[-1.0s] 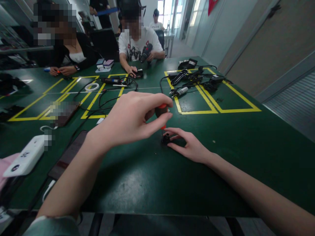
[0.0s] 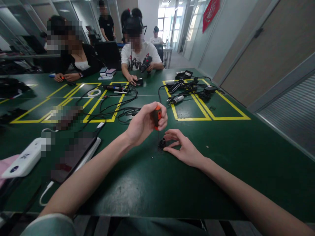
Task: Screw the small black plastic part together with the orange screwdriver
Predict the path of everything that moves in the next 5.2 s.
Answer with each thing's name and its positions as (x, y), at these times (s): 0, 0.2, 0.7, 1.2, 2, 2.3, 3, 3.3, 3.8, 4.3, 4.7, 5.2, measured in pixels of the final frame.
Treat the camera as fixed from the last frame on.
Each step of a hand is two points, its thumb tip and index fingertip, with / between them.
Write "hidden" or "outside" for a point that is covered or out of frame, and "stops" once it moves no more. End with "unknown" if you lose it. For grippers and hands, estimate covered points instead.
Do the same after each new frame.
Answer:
orange and black screwdriver: (157, 119) (155, 123) (159, 121) (160, 122) (160, 123) (160, 124) (159, 124) (157, 124) (160, 123) (158, 121) (160, 125) (156, 125)
left hand: (162, 101)/(162, 118) (166, 108)/(158, 114) (166, 106)/(164, 115) (168, 103)/(168, 120) (167, 108)/(163, 112) (169, 110)/(171, 114) (168, 107)/(165, 119) (172, 110)/(163, 115) (169, 107)/(167, 114) (164, 103)/(166, 116) (171, 109)/(165, 115) (174, 115)/(161, 114)
right hand: (164, 149)/(164, 135) (164, 149)/(164, 135) (164, 148)/(164, 135) (164, 149)/(164, 139) (164, 150)/(163, 137) (164, 150)/(164, 138) (164, 150)/(164, 139) (165, 149)/(164, 140) (165, 149)/(163, 140) (164, 152)/(162, 135) (163, 152)/(157, 144) (163, 150)/(157, 144)

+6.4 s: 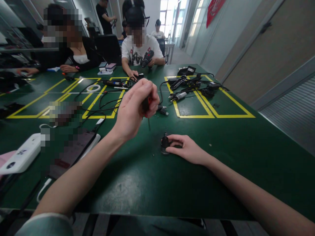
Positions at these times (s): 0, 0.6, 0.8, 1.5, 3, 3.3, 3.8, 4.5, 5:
orange and black screwdriver: (146, 107) (152, 139) (151, 143) (151, 148) (138, 133) (140, 129) (141, 126) (140, 125) (144, 115)
small black plastic part: (165, 144) (173, 147) (172, 147) (174, 149) (169, 138) (167, 141) (167, 142) (168, 147) (167, 144)
left hand: (162, 82)/(156, 102) (163, 148)/(167, 139) (166, 149)/(165, 141) (167, 151)/(165, 149) (149, 132)/(152, 132) (148, 127)/(151, 127) (148, 126)/(152, 124) (147, 123)/(149, 121) (142, 85)/(147, 99)
right hand: (164, 150)/(160, 143) (169, 143)/(169, 150) (168, 141)/(168, 150) (168, 141)/(166, 142) (168, 143)/(171, 131) (167, 147)/(166, 134) (166, 147)/(162, 143) (171, 153)/(162, 146) (166, 150)/(164, 142)

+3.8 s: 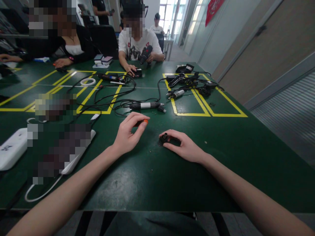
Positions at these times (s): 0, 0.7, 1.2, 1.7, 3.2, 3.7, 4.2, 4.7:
orange and black screwdriver: (138, 123) (137, 121) (142, 110) (154, 110) (169, 118) (172, 115) stops
left hand: (145, 122)/(149, 121) (145, 119)/(146, 117) (141, 77)/(146, 94) (158, 86)/(160, 101) (177, 121)/(195, 105) (175, 123)/(200, 104) (170, 120)/(190, 105) (170, 119)/(186, 110)
right hand: (162, 144)/(158, 140) (167, 150)/(159, 142) (163, 147)/(160, 139) (163, 143)/(157, 131) (163, 144)/(157, 135) (163, 143)/(157, 135) (163, 143)/(156, 136) (167, 156)/(178, 158)

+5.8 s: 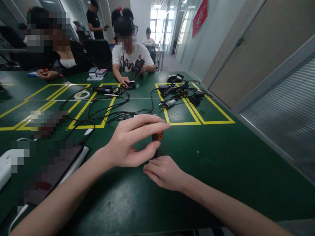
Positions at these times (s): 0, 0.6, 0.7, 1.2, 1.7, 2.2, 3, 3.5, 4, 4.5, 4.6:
orange and black screwdriver: (157, 137) (156, 136) (155, 133) (151, 132) (150, 136) (145, 135) (147, 135) (151, 135) (156, 134) stops
left hand: (158, 140)/(170, 132) (153, 134)/(171, 124) (157, 135)/(167, 122) (159, 135)/(166, 120) (160, 139)/(167, 124) (160, 141)/(164, 124) (155, 134)/(173, 111) (155, 140)/(175, 108) (157, 139)/(174, 114) (158, 139)/(174, 118) (158, 140)/(172, 120)
right hand: (144, 171)/(145, 173) (162, 152)/(160, 156) (162, 151)/(160, 155) (160, 153)/(157, 151) (160, 158)/(155, 148) (155, 157)/(156, 151) (156, 157)/(152, 150) (155, 158)/(153, 151) (156, 157)/(151, 146) stops

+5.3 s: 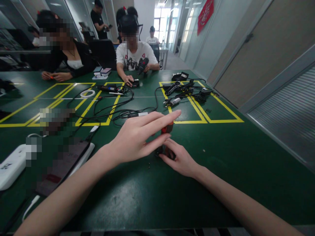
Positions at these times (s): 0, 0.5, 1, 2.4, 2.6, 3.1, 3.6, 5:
orange and black screwdriver: (166, 130) (166, 134) (164, 137) (163, 134) (162, 134) (162, 135) (158, 136) (157, 133)
left hand: (166, 135)/(183, 116) (169, 138)/(183, 123) (168, 139)/(181, 124) (175, 134)/(171, 135) (167, 122)/(167, 128) (168, 127)/(166, 131) (167, 125)/(166, 132) (166, 123)/(159, 127)

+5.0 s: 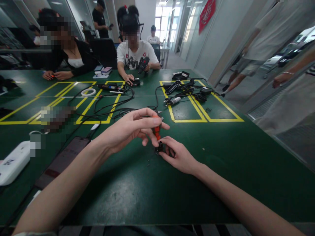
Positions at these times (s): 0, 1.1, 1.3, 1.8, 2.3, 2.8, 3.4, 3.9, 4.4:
left hand: (166, 120)/(159, 124) (163, 115)/(162, 127) (166, 120)/(165, 124) (165, 118)/(163, 123) (162, 114)/(161, 124) (162, 113)/(162, 126) (163, 113)/(163, 130) (165, 115)/(165, 129) (165, 117)/(165, 126)

